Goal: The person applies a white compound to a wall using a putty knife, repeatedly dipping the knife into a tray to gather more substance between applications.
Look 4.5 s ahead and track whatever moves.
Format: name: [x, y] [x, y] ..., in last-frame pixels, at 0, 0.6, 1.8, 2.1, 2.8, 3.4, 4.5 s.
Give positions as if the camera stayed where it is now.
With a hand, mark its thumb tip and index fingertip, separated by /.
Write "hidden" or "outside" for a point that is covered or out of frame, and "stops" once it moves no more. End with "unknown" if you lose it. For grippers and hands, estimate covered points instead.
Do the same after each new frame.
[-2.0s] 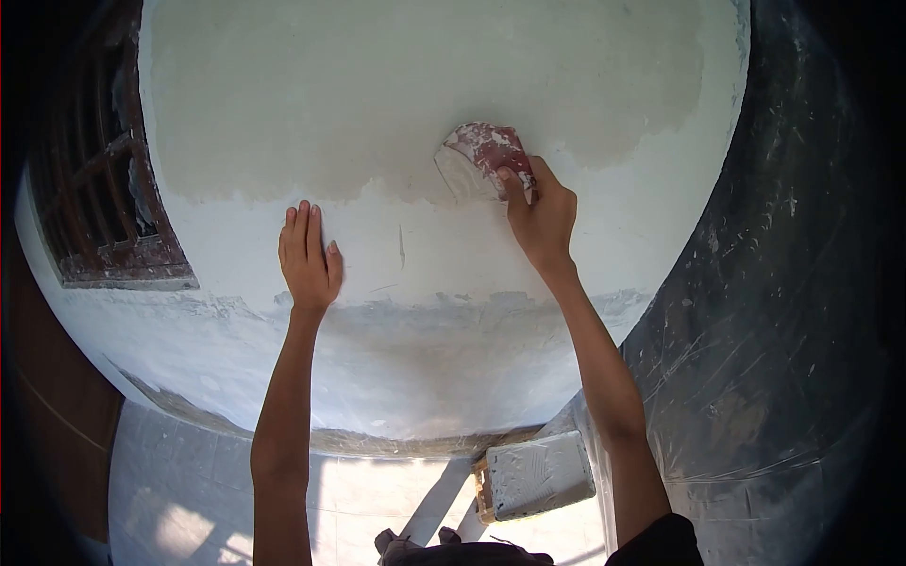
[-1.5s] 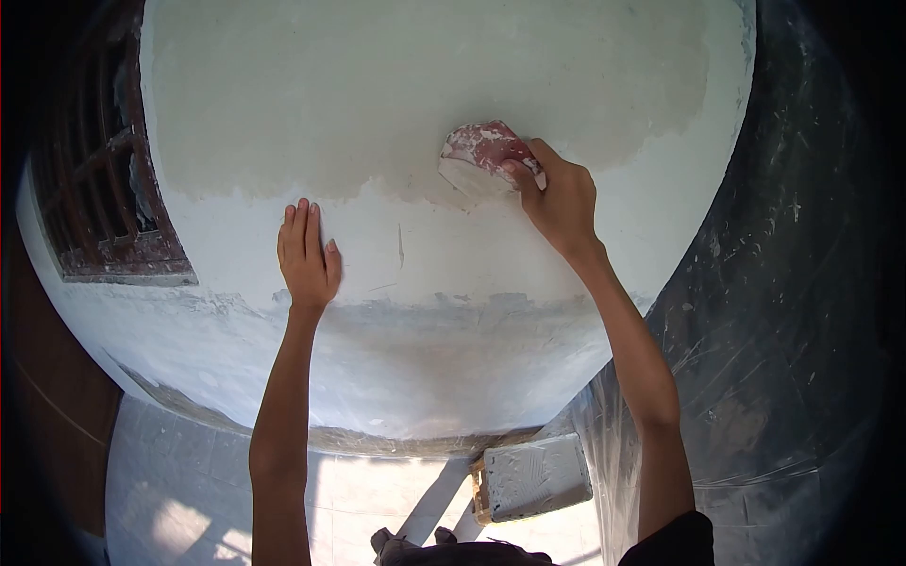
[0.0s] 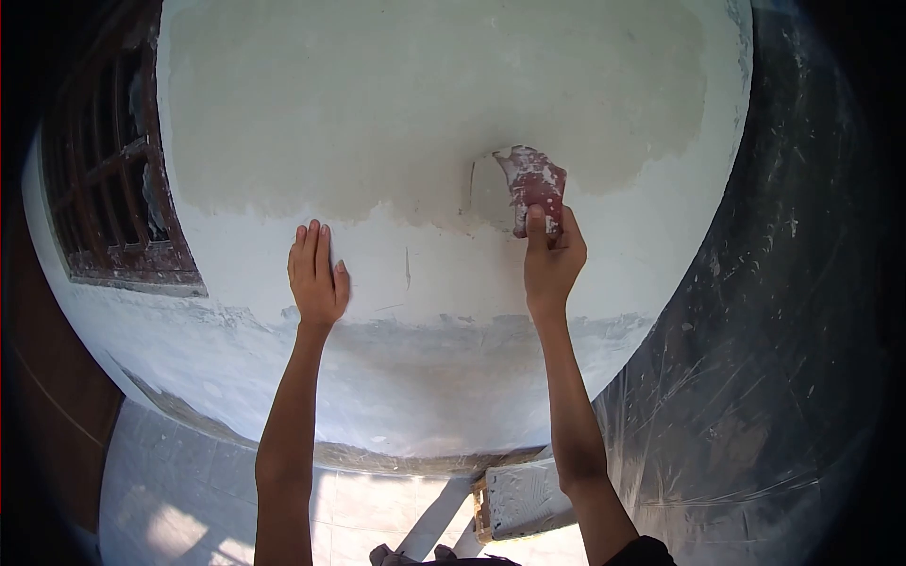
red putty knife: [520, 190] [488, 184] [579, 330] [568, 431] [566, 494] [556, 489] [524, 520]
left hand: [333, 261]/[321, 228] [333, 261]/[322, 228] [414, 371]/[402, 338] [454, 451]/[444, 429] [513, 536]/[488, 515] stops
right hand: [532, 208]/[531, 211] [506, 198]/[510, 200] [587, 341]/[588, 338] [576, 436]/[581, 426] [567, 498]/[569, 499] [558, 492]/[560, 491] [532, 516]/[527, 512]

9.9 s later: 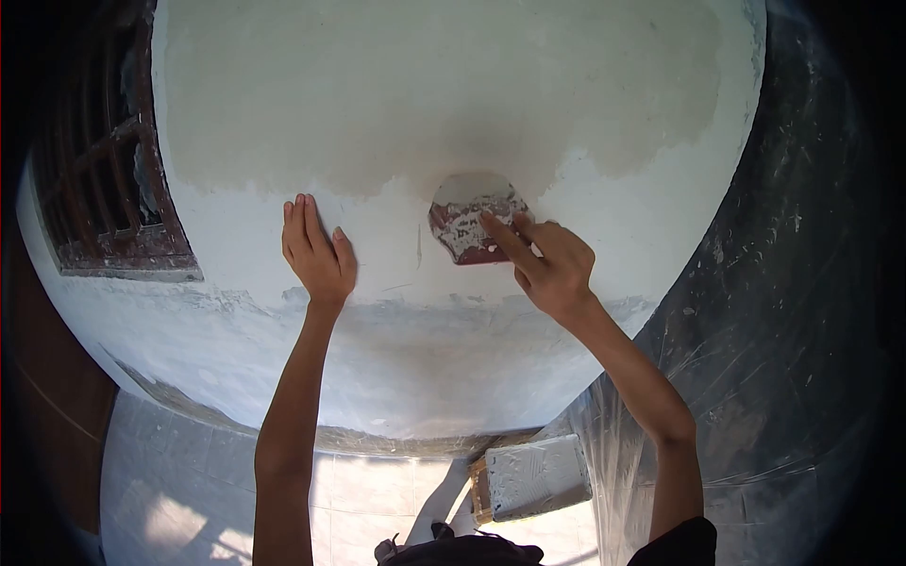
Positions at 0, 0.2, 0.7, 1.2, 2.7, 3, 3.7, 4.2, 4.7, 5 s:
red putty knife: [477, 218] [521, 140] [457, 178] [494, 184] [587, 162] [528, 167] [635, 156] [629, 137] [577, 156] [522, 180]
right hand: [527, 231]/[488, 215] [554, 166]/[528, 146] [484, 196]/[486, 191] [526, 197]/[525, 198] [595, 183]/[588, 194] [547, 185]/[551, 187] [646, 175]/[639, 179] [643, 154]/[638, 161] [594, 172]/[594, 178] [539, 199]/[543, 206]

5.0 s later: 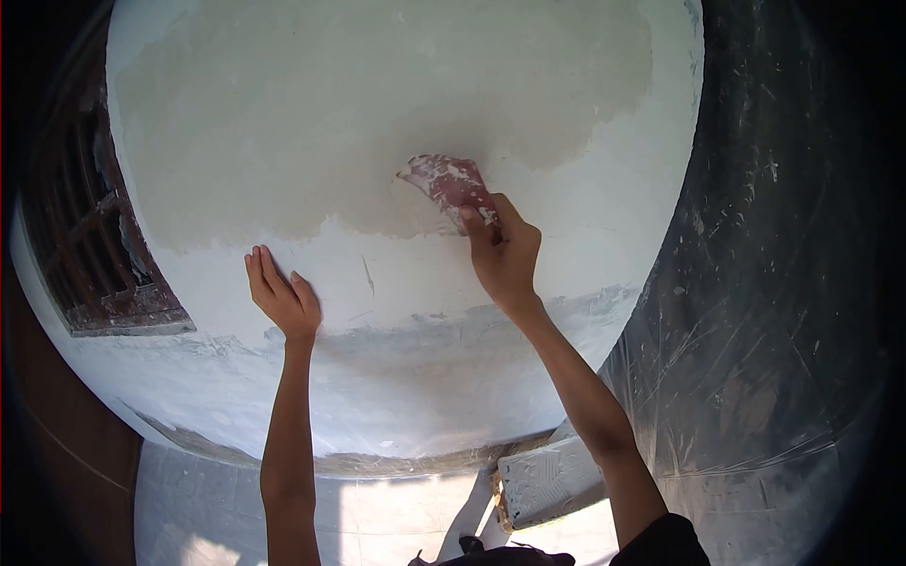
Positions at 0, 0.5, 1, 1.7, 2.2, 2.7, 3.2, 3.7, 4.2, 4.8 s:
red putty knife: [443, 194] [512, 144] [540, 139] [565, 334] [596, 449] [573, 463] [567, 462] [547, 502] [549, 505] [553, 489]
left hand: [291, 274]/[262, 249] [291, 274]/[263, 248] [290, 276]/[263, 249] [422, 414]/[402, 387] [513, 500]/[497, 481] [534, 525]/[505, 501] [535, 526]/[506, 501] [533, 526]/[505, 502] [532, 526]/[505, 502] [525, 525]/[498, 503]
right hand: [463, 210]/[472, 215] [529, 164]/[529, 169] [560, 154]/[562, 160] [579, 352]/[575, 350] [598, 456]/[601, 457] [574, 468]/[576, 465] [568, 464]/[569, 462] [564, 504]/[555, 500] [557, 501]/[553, 497] [558, 485]/[554, 484]

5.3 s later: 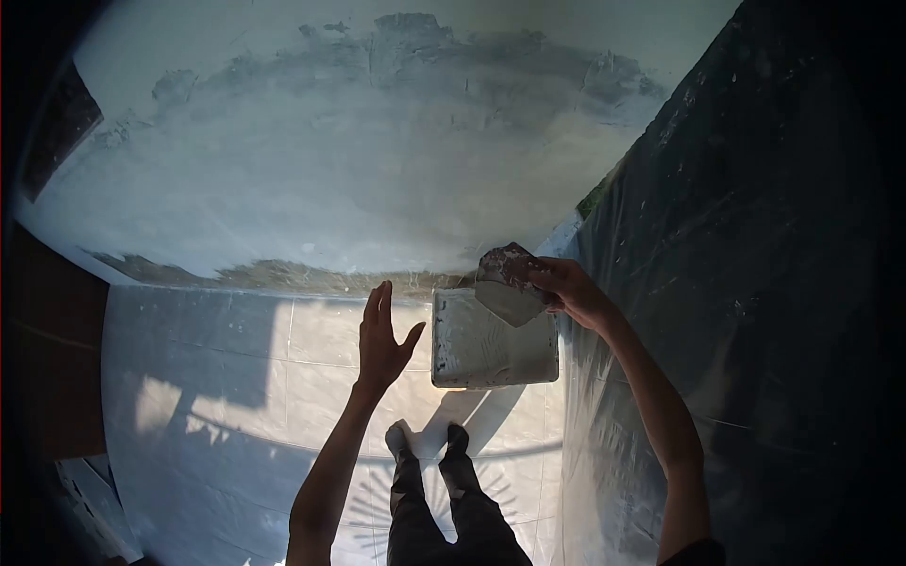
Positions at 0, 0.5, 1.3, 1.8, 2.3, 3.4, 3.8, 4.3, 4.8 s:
red putty knife: [511, 282] [565, 71] hidden outside outside outside outside outside outside
left hand: [421, 326]/[387, 282] [365, 198]/[320, 134] outside outside stops
right hand: [527, 272]/[511, 271] [606, 79]/[584, 73] unknown

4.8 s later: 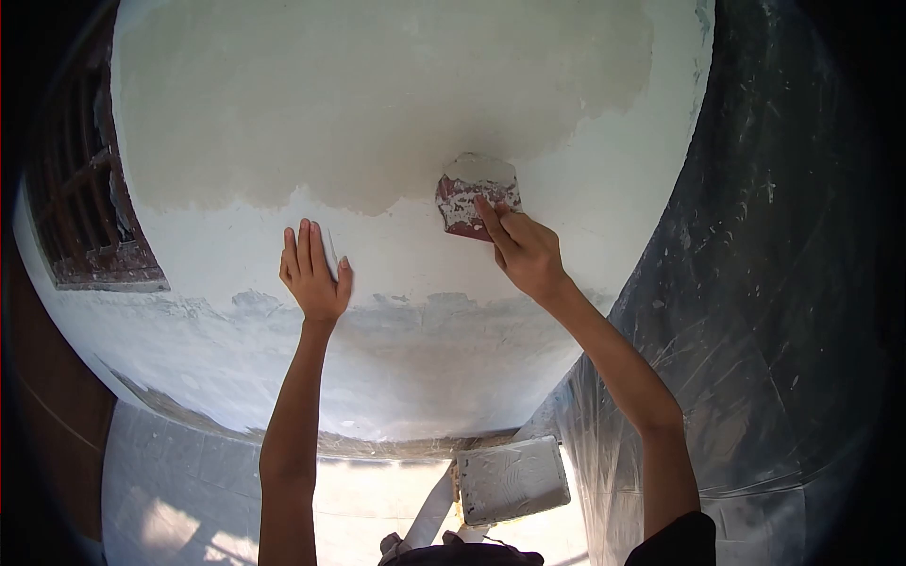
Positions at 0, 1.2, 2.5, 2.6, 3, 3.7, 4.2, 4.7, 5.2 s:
red putty knife: [477, 195] [563, 125] [446, 154] [417, 169] [500, 128] [458, 140] [456, 126] [461, 143] [558, 140]
right hand: [501, 217]/[476, 199] [576, 137]/[574, 145] [472, 163]/[477, 169] [446, 174]/[455, 178] [516, 144]/[516, 150] [489, 143]/[498, 153] [481, 138]/[491, 150] [486, 156]/[493, 166] [573, 155]/[573, 167]

